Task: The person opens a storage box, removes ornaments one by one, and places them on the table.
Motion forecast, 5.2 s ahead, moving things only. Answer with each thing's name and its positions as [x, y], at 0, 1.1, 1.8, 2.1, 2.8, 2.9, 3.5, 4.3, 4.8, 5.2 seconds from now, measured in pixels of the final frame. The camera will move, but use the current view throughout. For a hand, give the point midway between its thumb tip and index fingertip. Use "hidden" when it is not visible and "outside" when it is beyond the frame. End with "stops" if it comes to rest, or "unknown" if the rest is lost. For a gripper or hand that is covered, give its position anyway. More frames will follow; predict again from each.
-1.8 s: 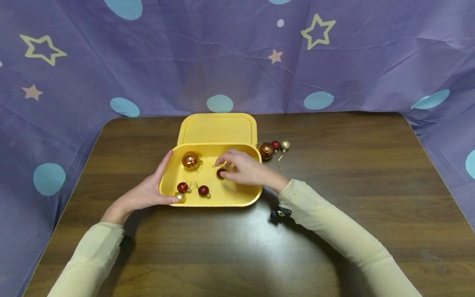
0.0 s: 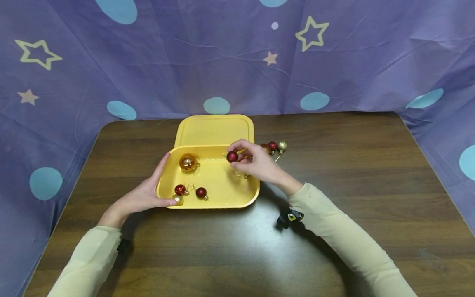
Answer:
small dark red ball ornament: [232, 156] [272, 149] [292, 145] stops
right hand: [225, 159] [264, 150] [286, 144] [289, 145] [286, 144] [286, 143] [286, 142] [275, 138] [241, 152] [217, 172]

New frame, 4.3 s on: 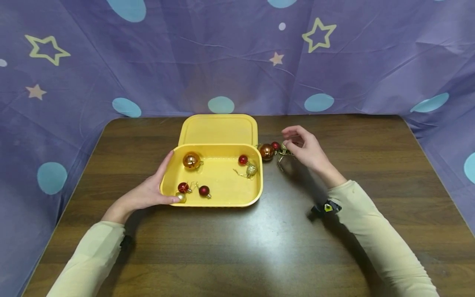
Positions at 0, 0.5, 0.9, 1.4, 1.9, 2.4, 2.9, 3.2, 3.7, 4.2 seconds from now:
small shiny gold ball ornament: [181, 198] [181, 198] [181, 198] [181, 198] [181, 198] [181, 198] [185, 196] [188, 190] [207, 178] [231, 165]
right hand: [279, 138] [245, 152] [221, 171] [201, 186] [185, 196] [176, 198] [178, 200] [180, 193] [200, 179] [225, 164]

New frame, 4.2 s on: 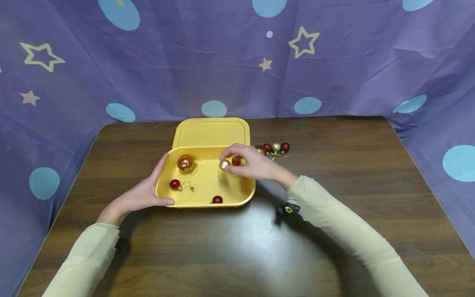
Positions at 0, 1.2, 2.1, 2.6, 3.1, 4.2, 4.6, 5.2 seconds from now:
small shiny gold ball ornament: [224, 165] [287, 141] [295, 146] stops
right hand: [218, 165] [282, 138] [289, 146] stops

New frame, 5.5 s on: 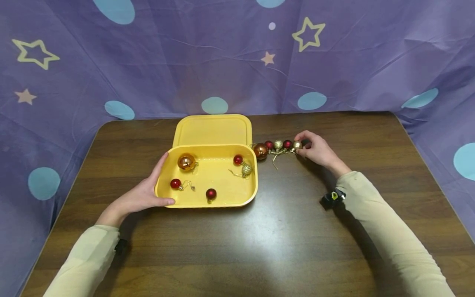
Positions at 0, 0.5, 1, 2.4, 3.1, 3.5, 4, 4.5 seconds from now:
large shiny copper ball ornament: [186, 162] [186, 162] [186, 162] [186, 162] [185, 162] [185, 164] [190, 173] [192, 162]
right hand: [291, 146] [292, 144] [286, 137] [201, 159] [178, 162] [177, 167] [183, 174] [187, 162]

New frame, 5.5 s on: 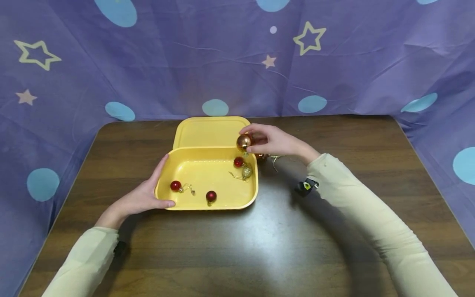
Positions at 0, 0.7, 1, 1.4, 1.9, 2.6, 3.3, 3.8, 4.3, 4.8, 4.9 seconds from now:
large shiny copper ball ornament: [245, 143] [278, 141] [294, 141] [308, 147] [309, 151] [306, 154] stops
right hand: [239, 143] [272, 140] [289, 140] [305, 146] [304, 150] [301, 153] [304, 145] [272, 154] [237, 171] [217, 192] [214, 195]

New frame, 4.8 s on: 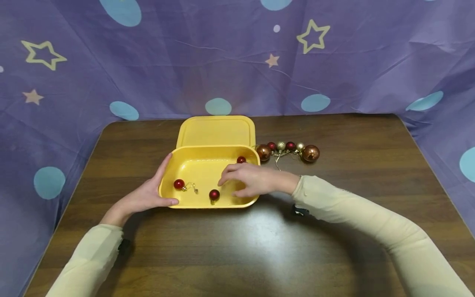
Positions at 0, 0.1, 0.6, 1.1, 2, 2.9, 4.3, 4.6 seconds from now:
small dark red ball ornament: [215, 195] [215, 195] [214, 195] [211, 187] [230, 170] [262, 159] [273, 162] [270, 160]
right hand: [220, 191] [217, 193] [208, 199] [207, 190] [224, 172] [256, 158] [269, 158] [270, 159]

